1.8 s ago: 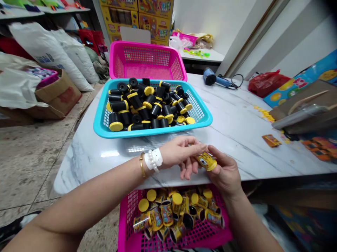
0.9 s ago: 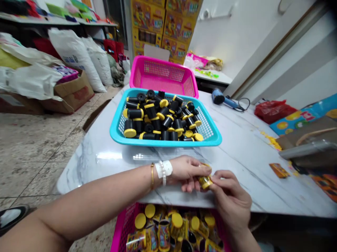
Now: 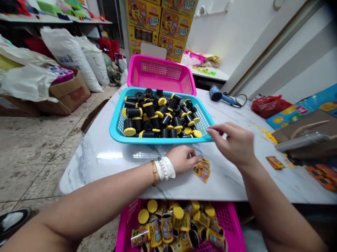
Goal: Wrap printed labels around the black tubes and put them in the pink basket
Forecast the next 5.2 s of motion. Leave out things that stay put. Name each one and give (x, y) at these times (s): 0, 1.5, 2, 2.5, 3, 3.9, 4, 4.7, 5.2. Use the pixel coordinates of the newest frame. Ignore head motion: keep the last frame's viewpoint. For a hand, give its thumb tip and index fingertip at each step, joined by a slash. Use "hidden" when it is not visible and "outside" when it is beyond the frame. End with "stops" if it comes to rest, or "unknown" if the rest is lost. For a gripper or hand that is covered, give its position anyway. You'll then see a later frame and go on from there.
yellow printed label sleeve: hidden hidden hidden hidden (216, 180) (213, 174) (218, 173) (218, 174) (220, 170)
small stack of printed labels: (202, 170) (202, 170) (202, 170) (209, 171) (212, 177) (208, 176) stops
left hand: (202, 161)/(197, 164) (201, 165)/(198, 165) (201, 168)/(198, 166) (214, 179)/(209, 180) (212, 179)/(206, 179) (213, 169)/(208, 170) (214, 163)/(206, 170) (221, 174)/(219, 172) (221, 170)/(220, 172)
right hand: (209, 134)/(209, 135) (234, 214)/(231, 208) (191, 206)/(187, 197) (206, 210)/(201, 210) (223, 178)/(215, 176) (215, 173)/(215, 182) (220, 170)/(217, 177) (221, 172)/(216, 182) (226, 171)/(219, 180)

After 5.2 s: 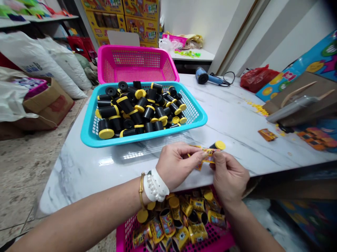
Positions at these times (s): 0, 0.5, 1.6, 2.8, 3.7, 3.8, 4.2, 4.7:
black tube with yellow cap: (217, 146) (217, 146) (217, 149) (208, 151) (201, 152) (198, 152) (200, 155) (196, 154)
yellow printed label sleeve: (209, 155) (209, 156) (198, 149) (193, 146) (191, 149) (189, 148) (191, 150) (194, 152)
left hand: (207, 155)/(208, 156) (210, 155)/(206, 157) (196, 145)/(192, 149) (194, 140)/(192, 147) (206, 157)/(198, 153) (207, 160)/(200, 155) (205, 156)/(197, 153) (200, 147)/(194, 152)
right hand: (214, 154)/(210, 164) (212, 159)/(208, 167) (215, 154)/(218, 144) (205, 156)/(210, 145) (201, 158)/(206, 145) (199, 160)/(203, 142) (202, 162)/(204, 147) (201, 160)/(201, 148)

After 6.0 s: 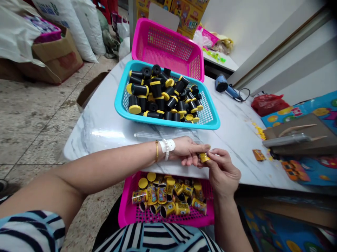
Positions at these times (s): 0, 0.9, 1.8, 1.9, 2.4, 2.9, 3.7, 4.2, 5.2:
yellow printed label sleeve: hidden hidden (213, 146) (213, 147) (214, 148) (214, 143) (206, 152) (207, 144) (206, 138)
left hand: (216, 147)/(202, 162) (201, 144)/(192, 146) (212, 145)/(210, 148) (212, 143)/(208, 145) (211, 141)/(209, 143) (211, 143)/(210, 144) (211, 155)/(204, 157) (206, 139)/(204, 142) (205, 134)/(201, 137)
right hand: (205, 159)/(207, 156) (200, 155)/(198, 154) (220, 145)/(210, 154) (221, 146)/(211, 154) (220, 147)/(211, 155) (211, 149)/(209, 148) (195, 121)/(192, 121) unknown

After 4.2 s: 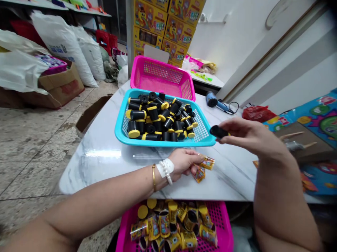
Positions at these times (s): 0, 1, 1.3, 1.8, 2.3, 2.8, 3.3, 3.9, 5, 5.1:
black tube with yellow cap: hidden (215, 162) (214, 165) (216, 171) (214, 176) (206, 167) (207, 170) (204, 169) (204, 179) (204, 191)
yellow printed label sleeve: (207, 162) (205, 156) (203, 157) (208, 166) (208, 171) (203, 165) (205, 169) (202, 168) (203, 178) (203, 190)
left hand: (206, 158)/(204, 161) (204, 152)/(200, 155) (209, 154)/(203, 158) (208, 158)/(201, 162) (221, 173)/(210, 170) (213, 167)/(206, 166) (213, 178)/(215, 173) (215, 170)/(205, 171) (215, 162)/(202, 178) (211, 156)/(198, 169)

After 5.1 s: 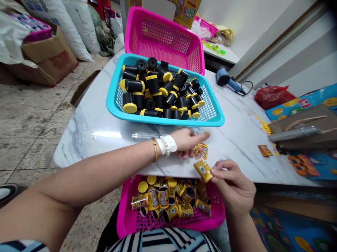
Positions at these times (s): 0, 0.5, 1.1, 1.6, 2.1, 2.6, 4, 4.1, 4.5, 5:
black tube with yellow cap: hidden hidden hidden hidden hidden hidden (218, 145) (220, 146) (212, 148) (209, 146)
yellow printed label sleeve: hidden hidden (212, 143) (219, 144) (215, 138) (206, 144) (208, 140) (211, 142) (207, 145) (206, 144)
left hand: (216, 136)/(199, 150) (205, 143)/(193, 145) (212, 141)/(201, 149) (220, 143)/(216, 145) (213, 137)/(212, 141) (205, 143)/(201, 144) (205, 131)/(204, 137) (205, 132)/(206, 138) (222, 150)/(210, 148) (216, 145)/(208, 145)
right hand: (208, 176)/(209, 174) (201, 153)/(198, 151) (213, 144)/(210, 154) (218, 147)/(211, 157) (218, 139)/(210, 148) (178, 107)/(183, 101) (216, 150)/(219, 142) (220, 150)/(223, 143) (211, 156)/(219, 143) (210, 155)/(217, 144)

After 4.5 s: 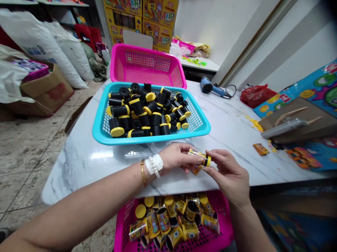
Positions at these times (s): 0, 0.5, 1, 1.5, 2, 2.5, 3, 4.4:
black tube with yellow cap: (203, 159) (199, 156) (198, 158) (196, 157) (199, 157) (201, 160) (199, 194) hidden
yellow printed label sleeve: (197, 156) (196, 155) (196, 157) (194, 157) (196, 157) (200, 160) (198, 192) hidden
left hand: (210, 160)/(202, 158) (204, 156)/(199, 155) (207, 162)/(203, 161) (211, 159)/(199, 162) (203, 158)/(200, 157) (205, 153)/(197, 161) (202, 147)/(189, 156) (207, 155)/(204, 159)
right hand: (204, 167)/(208, 152) (203, 165)/(206, 154) (203, 167)/(205, 156) (200, 164)/(200, 154) (198, 161)/(195, 157) (204, 164)/(205, 159) (206, 200)/(203, 196) (214, 151)/(208, 161)

